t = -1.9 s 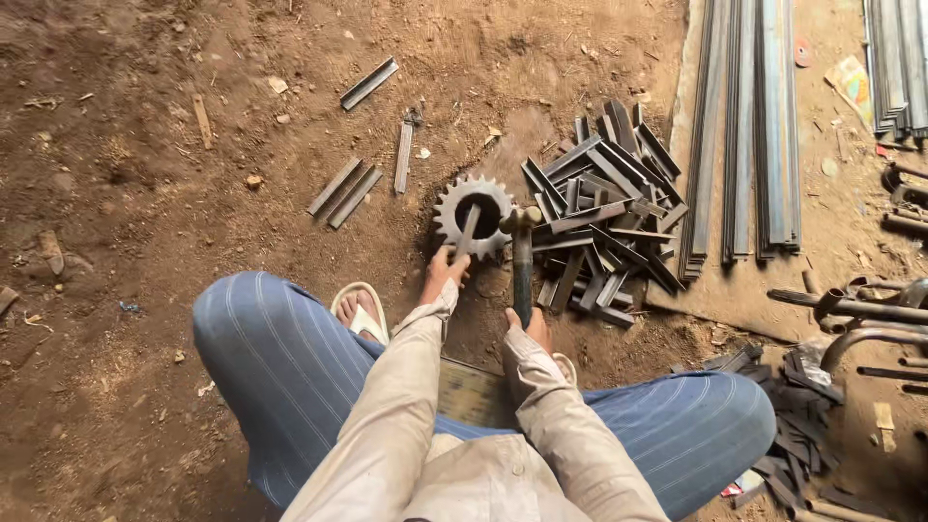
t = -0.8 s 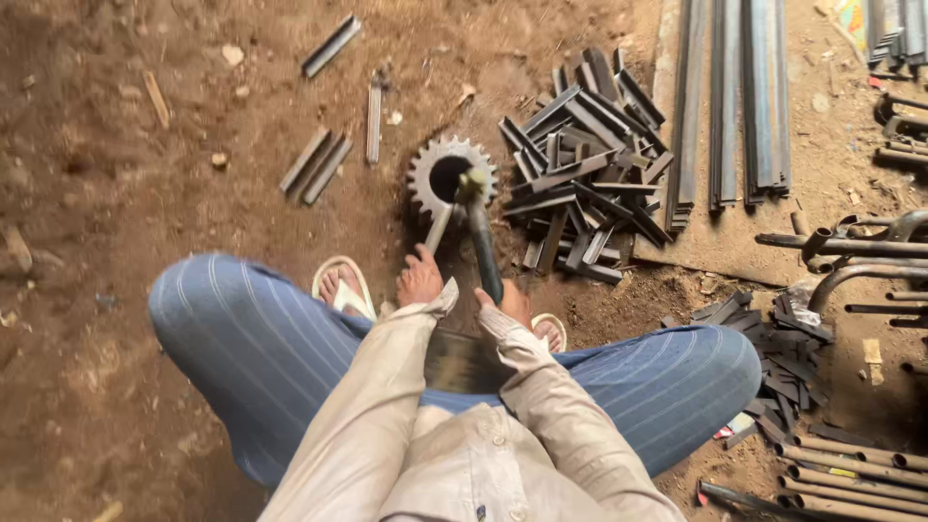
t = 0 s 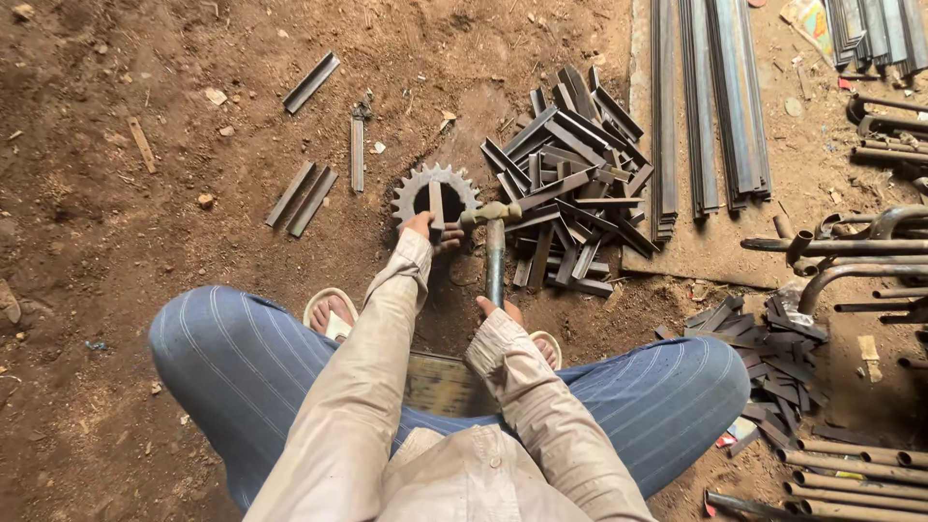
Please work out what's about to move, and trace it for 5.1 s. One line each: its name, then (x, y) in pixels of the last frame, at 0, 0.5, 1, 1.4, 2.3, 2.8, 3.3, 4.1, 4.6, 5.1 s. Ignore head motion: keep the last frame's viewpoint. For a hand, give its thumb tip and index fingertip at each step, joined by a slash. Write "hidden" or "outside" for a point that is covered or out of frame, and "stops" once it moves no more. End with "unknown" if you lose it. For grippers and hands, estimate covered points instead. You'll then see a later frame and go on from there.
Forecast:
ball-peen hammer: (494, 249) (495, 249) (494, 250) (475, 254) (487, 237) (488, 229) (464, 216) (465, 239) (483, 238) (479, 237)
short angle iron piece: (436, 204) (441, 196) (433, 194) (434, 200) (438, 196) (433, 198) (429, 194) (437, 169) (436, 186) (434, 183)
left hand: (431, 210)/(450, 218) (436, 193)/(450, 204) (423, 229)/(414, 208) (420, 233)/(414, 217) (433, 236)/(429, 220) (428, 235)/(423, 220) (426, 237)/(420, 218) (437, 174)/(443, 180) (430, 198)/(432, 192) (440, 223)/(427, 222)
right hand: (480, 299)/(485, 311) (479, 299)/(483, 310) (479, 304)/(485, 314) (467, 311)/(483, 316) (468, 300)/(482, 297) (470, 289)/(481, 290) (468, 264)/(481, 263) (465, 291)/(482, 298) (481, 293)/(492, 300) (479, 288)/(492, 293)

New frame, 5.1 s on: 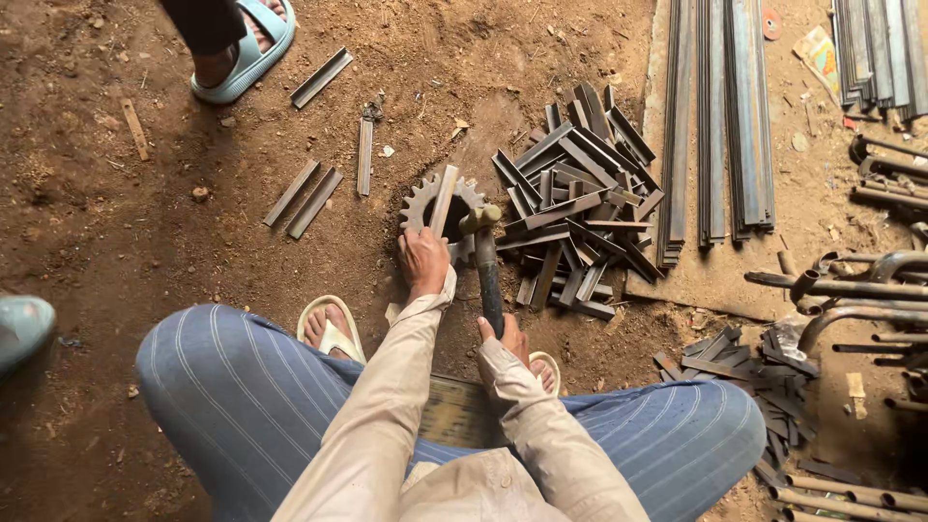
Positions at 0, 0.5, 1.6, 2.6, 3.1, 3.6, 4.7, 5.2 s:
ball-peen hammer: (486, 262) (476, 253) (507, 254) (504, 264) (497, 280) (490, 250) (499, 272) (499, 254)
short angle iron piece: (442, 202) (447, 210) (438, 207) (311, 213) stops
short angle iron piece: (365, 157) (365, 157) (365, 157) (367, 148) (371, 179) (338, 185) (332, 203) (332, 203)
low wooden stool: (458, 412) (458, 412) (458, 412) (458, 412) (458, 412) (458, 412) (469, 448) (449, 440)
left hand: (444, 241)/(430, 239) (448, 245)/(436, 246) (449, 241)/(437, 240) (368, 185)/(351, 177) (367, 206)/(361, 193) (387, 211)/(386, 207) (458, 383)/(444, 384) (453, 396)/(436, 395)
right hand: (482, 317)/(495, 322) (478, 309)/(488, 303) (497, 307)/(508, 310) (504, 319)/(527, 317) (505, 268)/(527, 267) (506, 287)/(514, 286) (486, 331)/(509, 329) (486, 321)/(504, 320)

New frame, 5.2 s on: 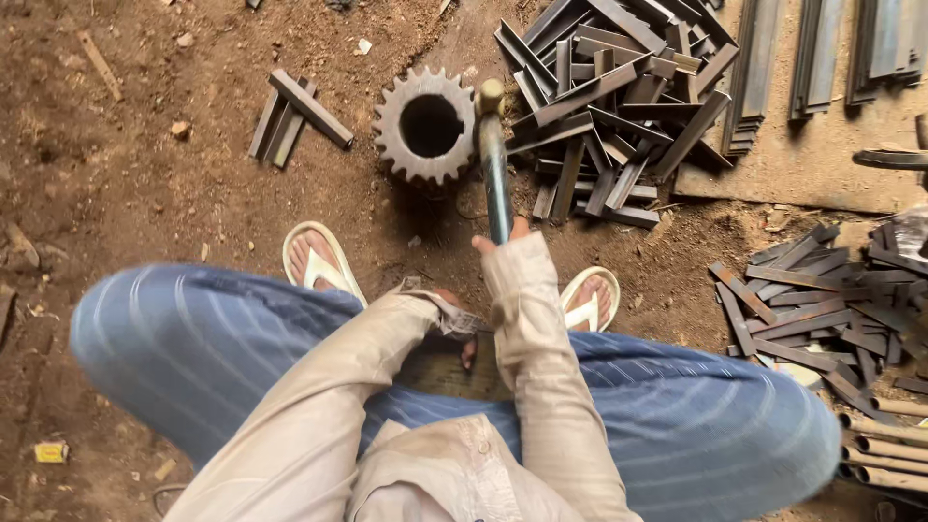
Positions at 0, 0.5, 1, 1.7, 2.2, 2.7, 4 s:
ball-peen hammer: (494, 162) (493, 195) (498, 168) (533, 215) (520, 168) (547, 212) (497, 236)
low wooden stool: (452, 370) (462, 378) (446, 393) (470, 417) (439, 400) (447, 399) (472, 389)
left hand: (471, 322)/(455, 321) (476, 348)/(458, 345) (474, 390)/(453, 381) (445, 321)/(430, 322) (474, 401)/(451, 382) (473, 406)/(449, 387) (370, 175)/(357, 186)
right hand: (481, 244)/(507, 241) (486, 261)/(511, 246) (479, 244)/(504, 233) (517, 284)/(537, 272) (522, 221)/(548, 167) (544, 250)/(560, 190) (511, 273)/(518, 245)

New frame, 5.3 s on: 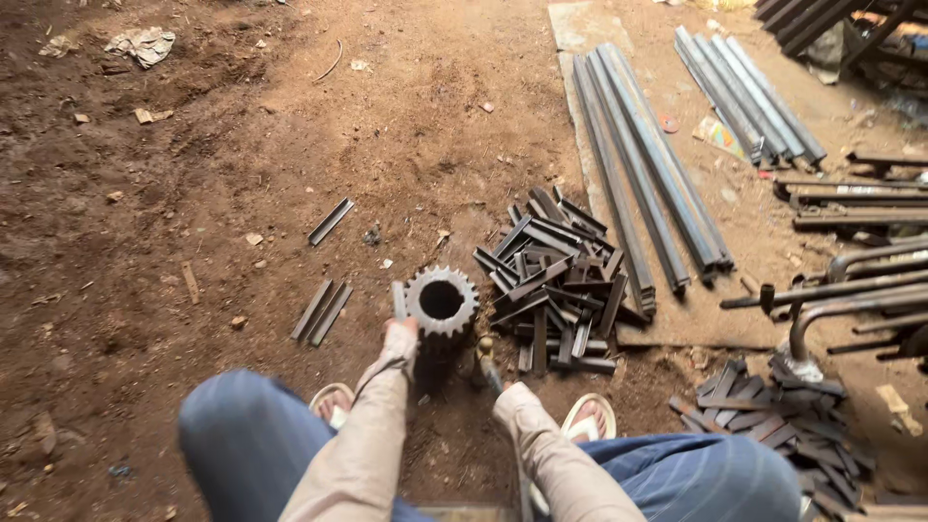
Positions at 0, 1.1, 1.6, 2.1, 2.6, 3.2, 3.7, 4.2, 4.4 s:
ball-peen hammer: (490, 368) (555, 263) (477, 321) (468, 330) (464, 328) (484, 322) (498, 278) (461, 336) (480, 341)
short angle iron piece: (399, 303) (426, 331) (422, 333) (430, 338) (421, 346) (421, 344) (426, 341) (428, 344) (430, 336)
left hand: (421, 316)/(404, 317) (433, 358)/(418, 357) (431, 348)/(408, 332) (436, 362)/(419, 358) (427, 368)/(410, 373) (428, 365)/(418, 373) (432, 362)/(420, 367) (436, 366)/(422, 368) (439, 344)/(424, 349)
right hand: (498, 389)/(510, 365) (503, 305)/(533, 285) (474, 360)/(484, 350) (466, 374)/(483, 364) (462, 369)/(476, 375) (463, 356)/(474, 363) (467, 339)/(473, 344) (469, 382)/(483, 389) (478, 381)/(490, 385)

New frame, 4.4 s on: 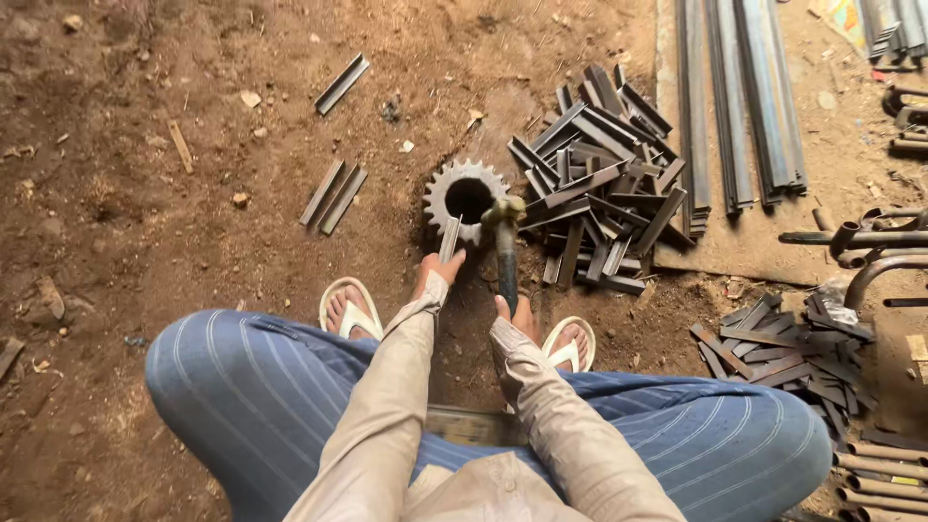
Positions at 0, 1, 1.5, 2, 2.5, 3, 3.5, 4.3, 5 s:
ball-peen hammer: (506, 254) (507, 247) (498, 251) (577, 194) (516, 236) (508, 244) (667, 215) (502, 217) (509, 258)
short angle iron piece: (450, 239) (454, 234) (464, 250) (459, 251) (461, 255) (460, 261) (448, 248) (452, 246) (460, 194)
left hand: (458, 248)/(441, 250) (434, 262)/(422, 242) (466, 277)/(445, 263) (463, 270)/(448, 278) (465, 272)/(450, 279) (468, 277)/(444, 279) (460, 262)/(446, 273) (459, 263)/(448, 273) (459, 215)/(460, 210)
right hand: (499, 296)/(510, 301) (500, 291)/(510, 292) (491, 297)/(504, 299) (533, 276)/(534, 277) (509, 302)/(514, 283) (506, 301)/(517, 288) (544, 300)/(564, 276) (496, 297)/(517, 264) (509, 318)/(521, 308)

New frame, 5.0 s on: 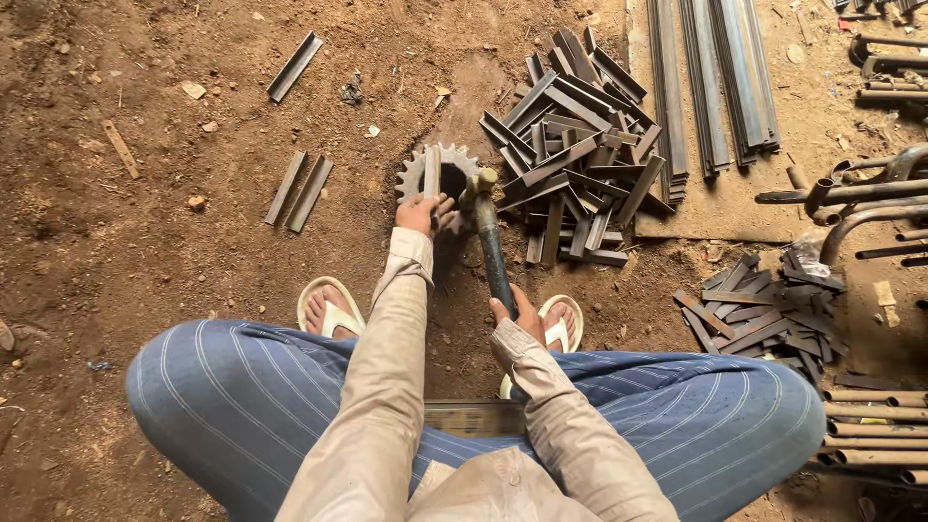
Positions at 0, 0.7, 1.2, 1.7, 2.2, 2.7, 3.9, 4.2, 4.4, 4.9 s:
ball-peen hammer: (489, 239) (491, 237) (513, 227) (517, 206) (479, 198) (495, 222) (499, 232) (507, 217) (555, 217) (507, 170)
short angle iron piece: (432, 175) (437, 161) (451, 180) (441, 184) (444, 184) (432, 172) (436, 181) (442, 181) (439, 179) (448, 185)
left hand: (434, 198)/(434, 193) (447, 164)/(454, 170) (452, 229)/(442, 208) (446, 233)/(436, 211) (446, 232)/(438, 212) (430, 196)/(437, 199) (450, 220)/(428, 211) (443, 220)/(434, 219) (449, 221)/(435, 222) (453, 222)/(442, 224)
right hand: (494, 301)/(506, 289) (493, 299)/(504, 291) (496, 303)/(511, 299) (504, 277)/(516, 276) (484, 259)/(500, 262) (495, 289)/(512, 297) (497, 292)/(511, 303) (501, 288)/(512, 288) (506, 281)/(508, 278) (504, 274)/(514, 262)

